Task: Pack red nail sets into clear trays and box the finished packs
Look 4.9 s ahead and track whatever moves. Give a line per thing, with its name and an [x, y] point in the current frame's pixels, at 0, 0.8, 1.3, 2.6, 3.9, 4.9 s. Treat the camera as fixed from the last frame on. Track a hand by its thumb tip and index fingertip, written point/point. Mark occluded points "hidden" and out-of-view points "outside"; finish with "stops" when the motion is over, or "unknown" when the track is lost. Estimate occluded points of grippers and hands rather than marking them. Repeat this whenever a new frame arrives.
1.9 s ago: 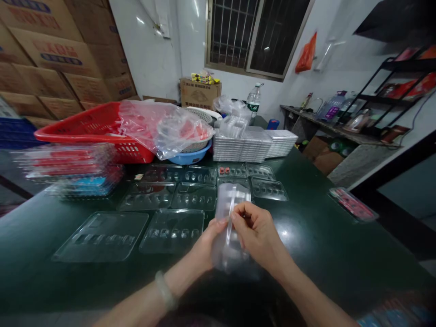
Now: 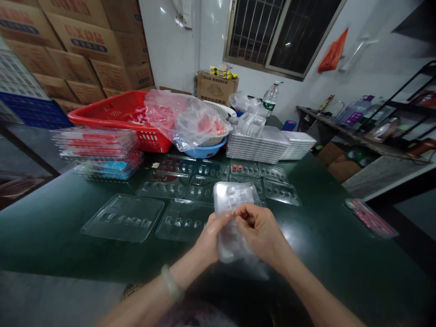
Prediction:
stack of clear plastic trays: [234, 218] [223, 208] [223, 211] [220, 207] [219, 203] [220, 194]
left hand: [231, 211]/[232, 212] [221, 210]/[220, 205] [226, 206]/[226, 202] [228, 211]/[230, 203] [218, 229]/[220, 208] [228, 213]/[221, 193]
right hand: [238, 219]/[234, 225] [232, 232]/[245, 195] [226, 239]/[234, 201] [227, 231]/[235, 200] [221, 235]/[233, 191] [236, 223]/[231, 226]

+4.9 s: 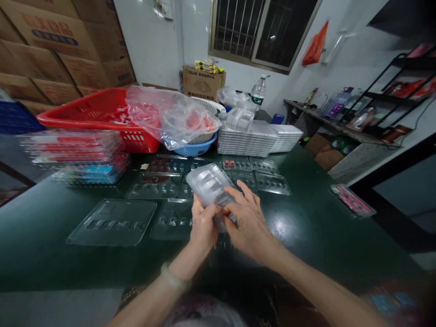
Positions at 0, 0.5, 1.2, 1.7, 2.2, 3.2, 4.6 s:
stack of clear plastic trays: [213, 191] [212, 189] [200, 189] [231, 200] [241, 204] [226, 194] [254, 212]
clear plastic tray: hidden hidden [286, 206] [283, 200] [279, 200] [284, 203] [284, 203]
clear plastic tray: hidden hidden hidden hidden hidden [303, 221] [294, 236]
left hand: [221, 208]/[213, 189] [224, 201]/[215, 186] [199, 197]/[192, 189] [225, 204]/[220, 195] [237, 204]/[232, 196] [207, 187]/[217, 182] [255, 215]/[257, 214]
right hand: [230, 217]/[225, 221] [229, 212]/[229, 218] [307, 227]/[300, 227] [292, 219]/[284, 217] [289, 216]/[280, 211] [318, 250]/[323, 262] [256, 234]/[257, 241]

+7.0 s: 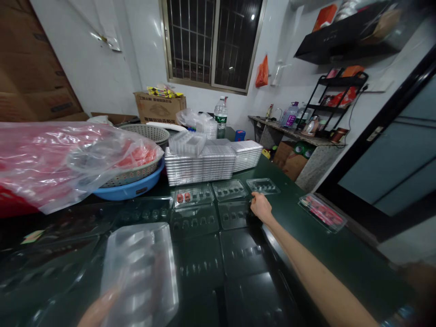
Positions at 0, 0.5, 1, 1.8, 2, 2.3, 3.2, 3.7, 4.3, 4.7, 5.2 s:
stack of clear plastic trays: hidden [173, 269] [181, 304] [171, 317] [169, 319] [163, 325] [164, 291] [181, 289] [203, 322] outside outside
clear plastic tray: hidden hidden hidden hidden hidden hidden [287, 207] [273, 203] [273, 207] stops
right hand: [255, 200]/[251, 195] [226, 218]/[224, 219] outside outside outside outside [302, 228]/[294, 225] [272, 220]/[267, 217] outside outside outside

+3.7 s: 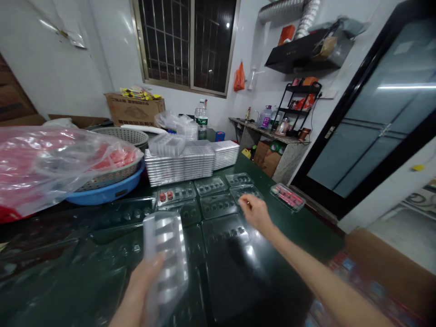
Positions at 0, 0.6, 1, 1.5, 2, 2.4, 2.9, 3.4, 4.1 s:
stack of clear plastic trays: [166, 263] [183, 273] [177, 280] [177, 278] [184, 272] [185, 277] [183, 273] [185, 279] [182, 289]
left hand: [168, 252]/[171, 246] [197, 274]/[202, 263] [189, 278]/[200, 274] [186, 272]/[197, 280] [195, 269]/[201, 273] [193, 273]/[201, 276] [196, 272]/[194, 257] [183, 278]/[186, 275] [177, 284]/[186, 303]
right hand: [243, 205]/[240, 204] [183, 312]/[186, 301] [178, 313]/[184, 302] [174, 310]/[183, 302] [184, 303]/[190, 295] [184, 305]/[190, 299] [189, 300]/[191, 307] [184, 311]/[187, 319] [173, 314]/outside

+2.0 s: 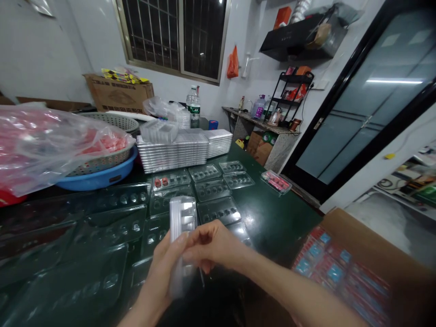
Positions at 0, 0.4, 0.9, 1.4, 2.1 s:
stack of clear plastic trays: [183, 238] [184, 241] [182, 239] [184, 244] [182, 251]
left hand: [192, 235]/[198, 239] [191, 237]/[197, 241] [194, 237]/[191, 228] [182, 244]/[184, 243] [177, 247]/[186, 263]
right hand: [184, 259]/[189, 256] [184, 260]/[189, 258] [188, 257]/[190, 262] [185, 264]/[188, 269] [175, 266]/[182, 282]

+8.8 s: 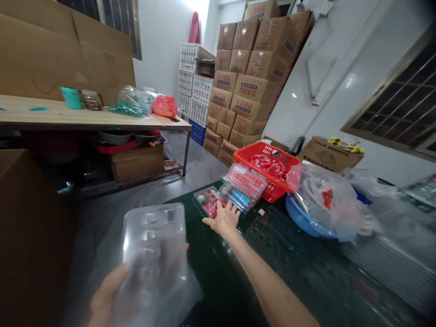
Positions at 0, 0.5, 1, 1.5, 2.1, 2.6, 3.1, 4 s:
stack of clear plastic trays: [154, 263] [219, 265] outside outside outside outside outside outside
left hand: [134, 262]/[149, 259] [218, 262]/[225, 253] outside/[333, 310] outside/[337, 321] outside outside outside outside
right hand: [204, 221]/[220, 202] [243, 236]/[240, 243] outside outside outside outside outside unknown

